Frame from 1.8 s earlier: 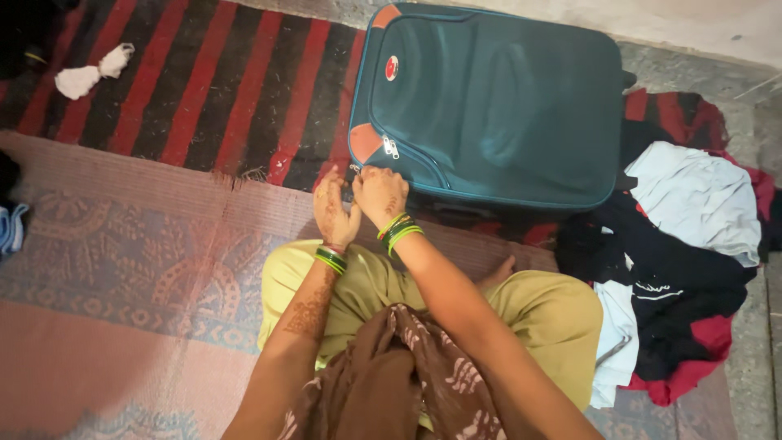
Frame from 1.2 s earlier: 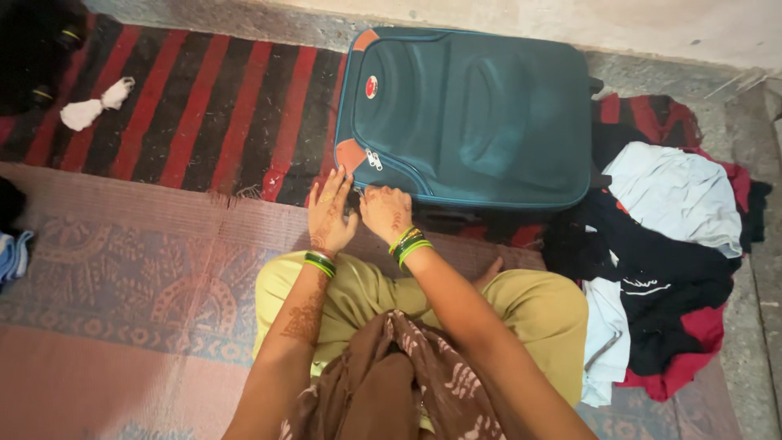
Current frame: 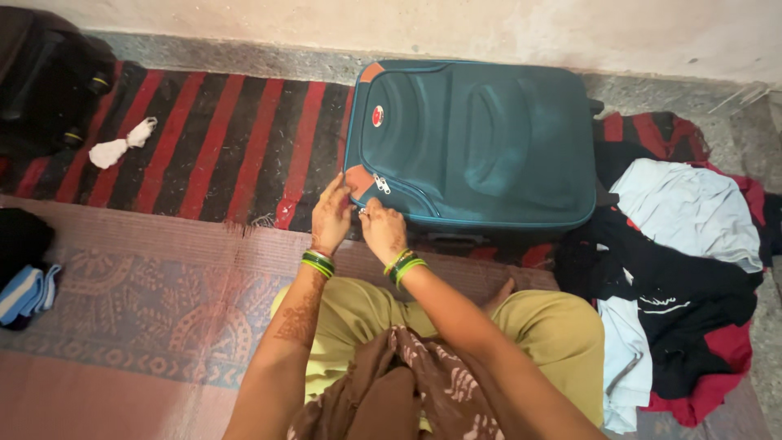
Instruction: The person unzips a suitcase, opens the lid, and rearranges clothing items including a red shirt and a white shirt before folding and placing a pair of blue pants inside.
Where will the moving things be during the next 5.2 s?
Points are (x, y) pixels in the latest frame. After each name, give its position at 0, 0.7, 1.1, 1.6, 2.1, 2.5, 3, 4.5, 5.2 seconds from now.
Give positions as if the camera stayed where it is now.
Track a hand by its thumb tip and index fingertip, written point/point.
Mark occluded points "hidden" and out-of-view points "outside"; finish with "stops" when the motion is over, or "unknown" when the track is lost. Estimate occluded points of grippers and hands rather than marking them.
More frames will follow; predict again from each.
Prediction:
left hand: (352, 207)/(349, 189) (364, 217)/(344, 183) (357, 214)/(345, 178) (361, 211)/(350, 182) (361, 208)/(350, 180) (356, 205)/(347, 179) (353, 212)/(343, 188) (365, 189)/(337, 176) (374, 193)/(344, 176)
right hand: (361, 214)/(369, 212) (366, 221)/(368, 219) (377, 225)/(377, 225) (377, 229)/(385, 234) (382, 228)/(389, 231) (446, 240)/(454, 246) (514, 244)/(522, 244) (598, 173)/(608, 180) (597, 97)/(601, 102)

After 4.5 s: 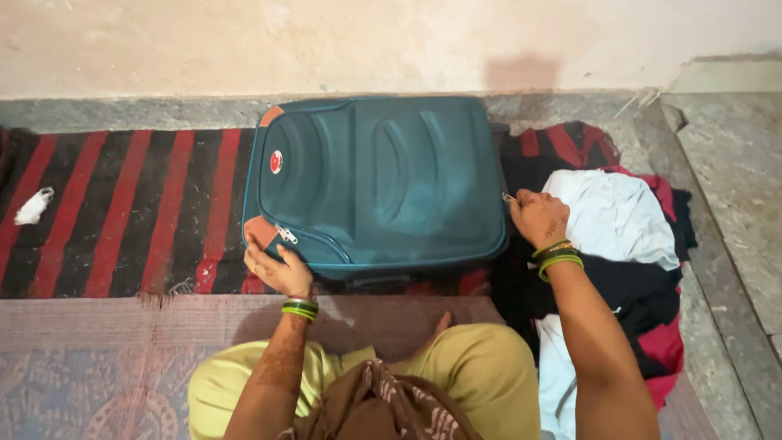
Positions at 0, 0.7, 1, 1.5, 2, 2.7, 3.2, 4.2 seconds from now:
teal suitcase: (376, 187) (379, 194) (387, 193) (382, 198) (387, 192) (388, 194) (388, 175) (395, 174)
left hand: (281, 245)/(247, 236) (293, 247)/(256, 234) (298, 243)/(261, 233) (301, 241)/(265, 230) (301, 245)/(261, 232) (280, 235)/(248, 216) (340, 273)/(324, 229) (333, 263)/(327, 227)
right hand: (510, 200)/(521, 205) (502, 125)/(508, 129) (500, 97)/(502, 103) (456, 84)/(458, 88) (409, 153)/(416, 128) (391, 291)/(395, 267) (412, 142)/(398, 106) (382, 182)/(388, 149)

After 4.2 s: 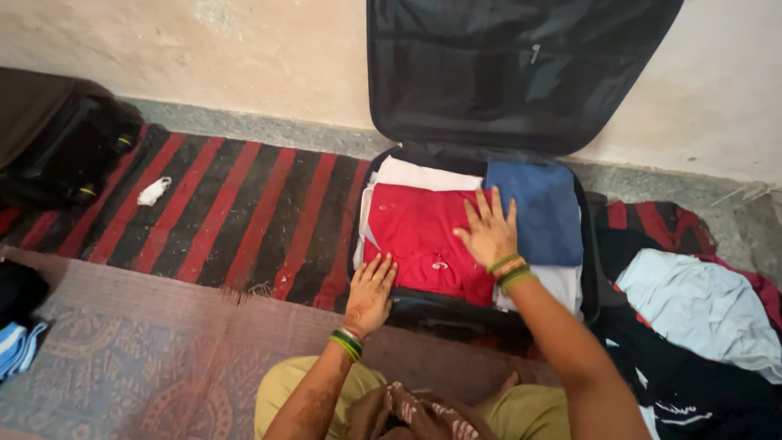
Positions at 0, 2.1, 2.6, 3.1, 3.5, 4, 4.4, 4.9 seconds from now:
left hand: (391, 300)/(394, 263) outside outside outside (378, 272)/(368, 247) (385, 278)/(377, 253) (395, 284)/(382, 269) (390, 287)/(388, 255)
right hand: (455, 230)/(468, 200) (476, 321)/(490, 312) (471, 333)/(482, 324) (480, 324)/(490, 318) (438, 300)/(429, 281) (427, 268)/(421, 250) (441, 255)/(443, 246) (426, 267)/(435, 252)

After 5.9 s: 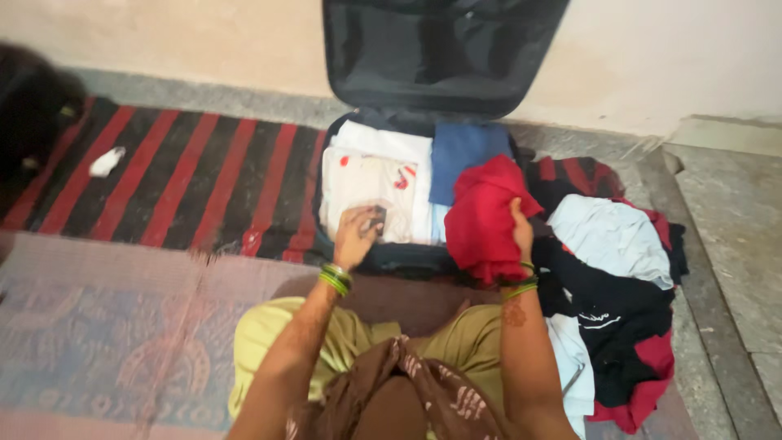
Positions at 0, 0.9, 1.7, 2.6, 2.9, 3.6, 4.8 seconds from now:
red shirt with grey panels: (489, 220) (413, 222) (456, 224) (442, 224) (440, 223) (436, 222) (417, 221)
left hand: (384, 230)/(383, 218) (377, 230)/(397, 226) (376, 245)/(374, 229) (435, 254)/(413, 230) (427, 251)/(396, 225) (334, 241)/(331, 208) (355, 251)/(354, 223)
right hand: (516, 199)/(491, 193) (399, 224)/(410, 203) (577, 222)/(600, 215) (469, 246)/(477, 232) (470, 245)/(478, 232) (473, 243)/(480, 231) (443, 261)/(437, 232)

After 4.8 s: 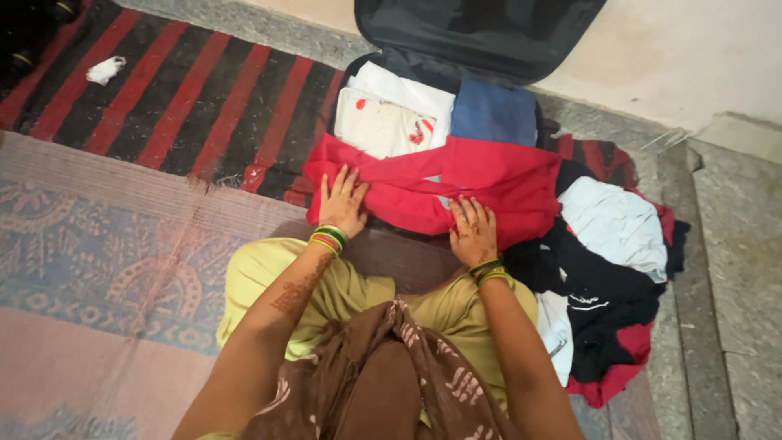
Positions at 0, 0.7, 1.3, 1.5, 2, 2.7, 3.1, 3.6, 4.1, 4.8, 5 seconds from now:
red shirt with grey panels: (434, 186) (428, 184) (428, 187) (431, 186) (439, 185) (419, 237) (412, 254) (415, 249) (411, 236) (402, 243) (401, 243)
left hand: (364, 209)/(367, 179) (348, 194)/(357, 174) (328, 205)/(332, 190) (324, 207)/(323, 194) (298, 199)/(299, 177) (239, 286)/(254, 274) (228, 322)/(242, 308) (298, 221)/(294, 198) (298, 214)/(305, 207) (297, 205)/(289, 187) (297, 205)/(289, 187)
right hand: (452, 231)/(451, 200) (460, 229)/(451, 196) (461, 232)/(455, 203) (466, 234)/(456, 206) (509, 235)/(506, 221) (579, 358)/(562, 329) (547, 404)/(540, 380) (486, 282)/(494, 259) (458, 219)/(469, 194) (454, 220)/(464, 199) (454, 219)/(464, 199)

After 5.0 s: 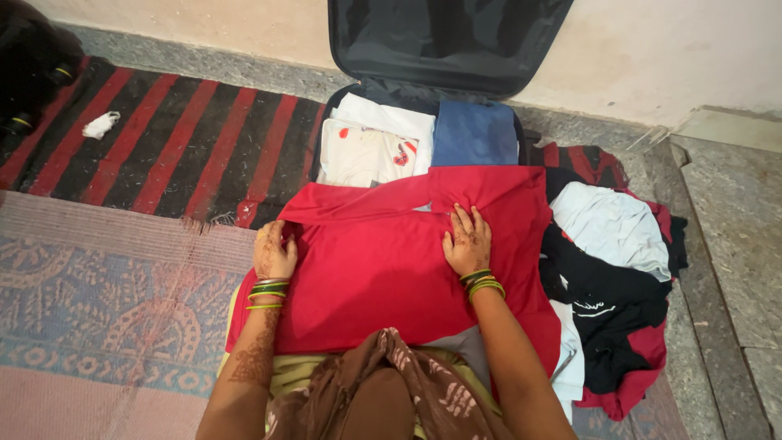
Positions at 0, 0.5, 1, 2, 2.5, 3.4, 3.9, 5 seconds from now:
red shirt with grey panels: (397, 263) (397, 263) (397, 263) (397, 263) (397, 263) (402, 227) (399, 241) (401, 248)
left hand: (291, 237)/(282, 220) (291, 236)/(285, 222) (291, 235)/(285, 222) (292, 237)/(285, 223) (292, 236)/(286, 223) (333, 169)/(302, 134) (369, 208)/(349, 177) (364, 210)/(348, 180)
right hand: (446, 234)/(454, 213) (446, 233)/(453, 213) (446, 233)/(453, 213) (445, 234)/(452, 214) (445, 233)/(452, 213) (478, 117)/(484, 97) (439, 208)/(465, 175) (443, 207)/(465, 176)

